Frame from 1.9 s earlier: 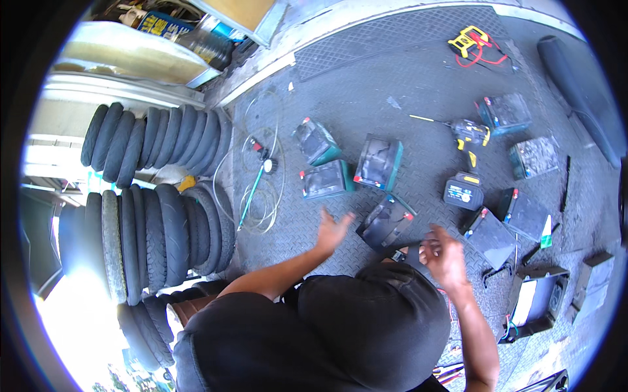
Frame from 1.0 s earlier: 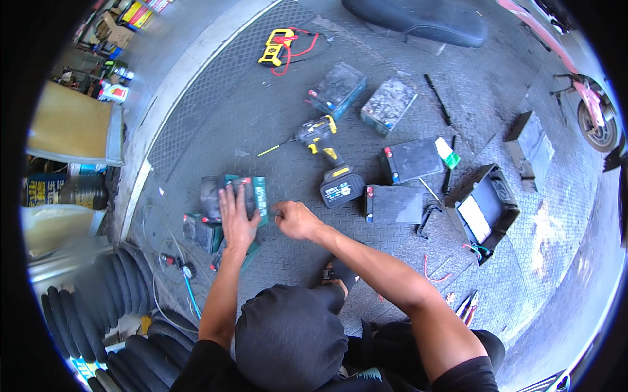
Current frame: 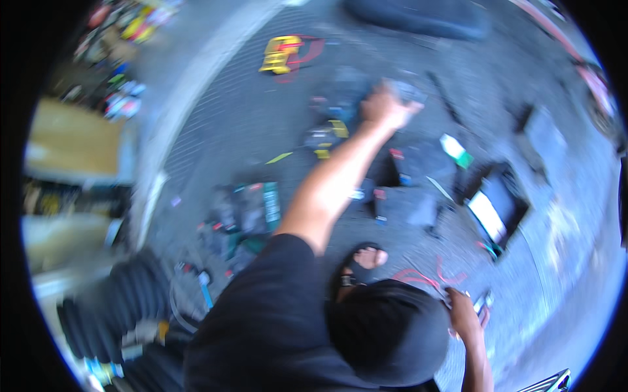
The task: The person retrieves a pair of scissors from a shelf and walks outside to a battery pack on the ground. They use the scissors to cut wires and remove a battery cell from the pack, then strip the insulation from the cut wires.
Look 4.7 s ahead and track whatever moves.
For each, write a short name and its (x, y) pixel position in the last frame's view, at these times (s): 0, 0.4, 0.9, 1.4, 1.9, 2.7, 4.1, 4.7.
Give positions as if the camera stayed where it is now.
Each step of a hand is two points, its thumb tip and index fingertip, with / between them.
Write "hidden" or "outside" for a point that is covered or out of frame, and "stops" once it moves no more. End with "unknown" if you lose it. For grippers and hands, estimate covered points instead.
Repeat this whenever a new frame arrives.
dusty black and teal battery: (402, 100) (395, 104) (399, 104) (395, 101) (391, 101) (506, 161) (510, 182) (509, 174)
left hand: (415, 107)/(380, 83) (407, 107)/(374, 82) (407, 112)/(373, 86) (401, 126)/(364, 92) (384, 119)/(363, 86) (474, 134)/(518, 157) (492, 177)/(525, 170) (468, 143)/(484, 117)
right hand: (441, 301)/(445, 288) (444, 274)/(450, 267) (453, 301)/(458, 295) (458, 299)/(463, 293) (468, 309)/(473, 304) (457, 334)/(461, 333) (451, 323)/(456, 322) (455, 326)/(461, 320)

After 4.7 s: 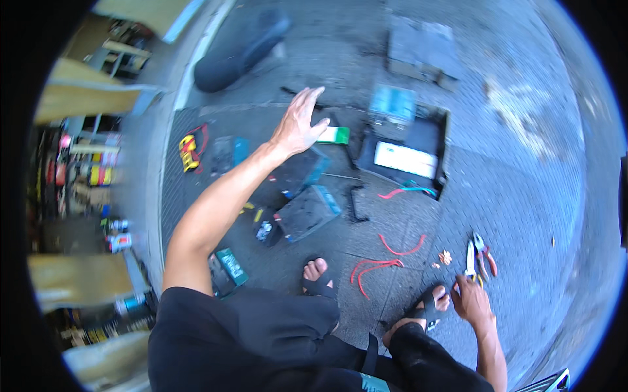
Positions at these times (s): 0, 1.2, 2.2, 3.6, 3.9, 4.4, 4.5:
black and teal battery: (301, 170) (303, 170) (451, 148) (432, 122) stops
left hand: (324, 122)/(319, 89) (280, 192)/(288, 142) (427, 158)/(456, 102) (346, 278)/(348, 269) (360, 281)/(356, 274) (358, 261)/(353, 257) (359, 261)/(354, 258)
right hand: (454, 293)/(459, 284) (403, 238)/(405, 225) (485, 217)/(499, 190) (468, 277)/(483, 259) (435, 270)/(440, 264) (441, 268)/(447, 265) (472, 267)/(483, 253)

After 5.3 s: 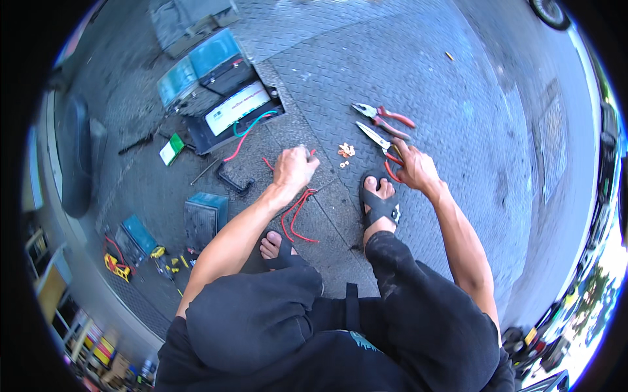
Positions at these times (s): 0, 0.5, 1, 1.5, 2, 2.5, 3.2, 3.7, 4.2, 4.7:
scissors with red and yellow handles: (387, 147) (327, 184) (318, 189) (329, 203) (304, 205) (298, 207) (299, 216) (298, 213) (302, 211) (346, 142)
short red wire: (290, 165) (292, 178) (284, 179) (287, 188) (272, 240) (265, 257) (271, 259) (274, 253) (277, 265) (274, 246)
left hand: (315, 159)/(306, 159) (298, 174)/(301, 168) (294, 181)/(299, 179) (291, 182)/(303, 187) (268, 188)/(281, 191) (263, 205)/(278, 216) (259, 199)/(271, 218) (258, 195)/(270, 211) (252, 191)/(261, 212) (244, 201)/(265, 201)
right hand: (402, 170)/(396, 144) (332, 198)/(341, 172) (346, 195)/(340, 169) (346, 217)/(336, 205) (322, 216)/(315, 200) (323, 214)/(304, 195) (315, 239)/(302, 230) (312, 230)/(300, 215) (317, 231)/(306, 214) (353, 159)/(347, 138)

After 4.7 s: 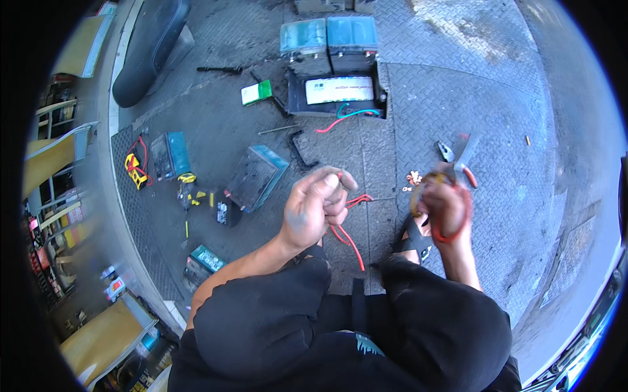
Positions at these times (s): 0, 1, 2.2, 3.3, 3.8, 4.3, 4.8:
scissors with red and yellow handles: (454, 176) (401, 181) (390, 191) (379, 215) (377, 210) (383, 200) (419, 192)
short red wire: (342, 231) (372, 205) (332, 188) (346, 187) (353, 177) (333, 193) (330, 186)
left hand: (329, 177)/(347, 187) (371, 212)/(377, 203) (355, 185)/(363, 191) (350, 189)/(356, 206) (349, 181)/(355, 198) (350, 188)/(351, 181) (338, 182)/(342, 174)
right hand: (433, 190)/(434, 170) (381, 197)/(381, 190) (390, 211)/(392, 179) (373, 237)/(362, 227) (376, 238)/(360, 225) (382, 218)/(383, 192) (406, 202)/(406, 193)

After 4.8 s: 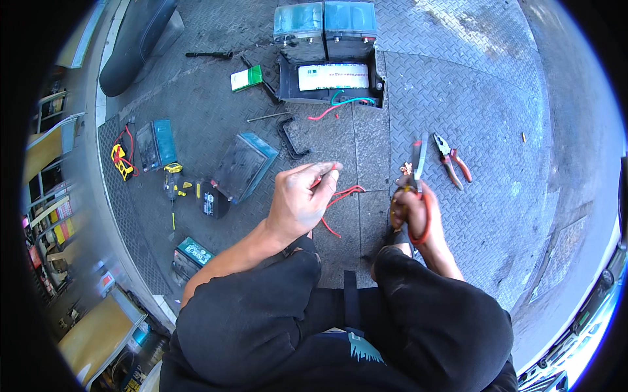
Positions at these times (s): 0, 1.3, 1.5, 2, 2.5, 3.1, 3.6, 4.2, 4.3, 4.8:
scissors with red and yellow handles: (414, 184) (388, 145) (395, 141) (400, 135) (389, 141) (380, 137) (380, 141) (381, 132) (379, 131) (373, 133)
green lead wire: (348, 100) (374, 105) (374, 104) (378, 104) (374, 109) (364, 107) (370, 105) (364, 114) (362, 116) (359, 118)
left hand: (331, 173)/(335, 164) (372, 118)/(370, 118) (375, 120)/(375, 122) (380, 114)/(377, 119) (366, 108)/(367, 121) (357, 103)/(358, 119) (368, 105)/(364, 114) (365, 97)/(366, 113) (362, 98)/(362, 113) (358, 100)/(357, 115)
right hand: (401, 195)/(401, 186) (382, 157)/(390, 137) (387, 155)/(398, 131) (397, 149)/(401, 127) (386, 157)/(375, 150) (378, 152)/(363, 146) (374, 149)/(376, 134) (374, 146)/(365, 139) (373, 146)/(364, 139) (366, 148)/(356, 137)

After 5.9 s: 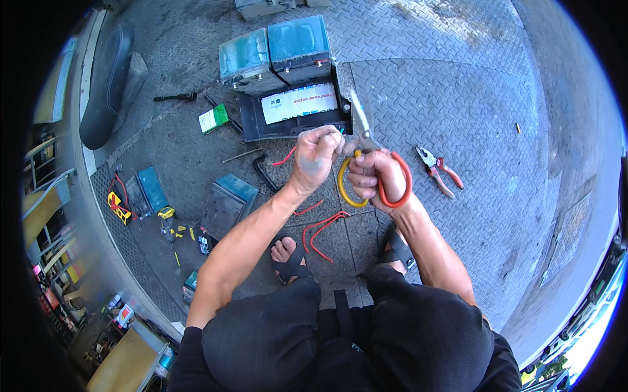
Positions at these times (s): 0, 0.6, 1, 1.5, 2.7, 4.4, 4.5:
scissors with red and yellow handles: (368, 145) (414, 160) (399, 168) (357, 128) (363, 115) (352, 135) (378, 120)
green lead wire: (341, 134) (333, 140) (327, 143) stops
red lead wire: (286, 158) (286, 158) (286, 158) (307, 124) (331, 106) (327, 118) (328, 121)
left hand: (332, 132)/(336, 148) (332, 160)/(335, 152) (293, 171)/(295, 161) (308, 109)/(310, 105) (332, 105)/(333, 112) (323, 106)/(325, 123) (323, 113)/(328, 124)
right hand: (359, 160)/(348, 153) (402, 155)/(396, 165) (382, 180)/(383, 164) (360, 143)/(358, 117) (361, 134)/(364, 106) (356, 152)/(338, 144) (379, 135)/(363, 124)

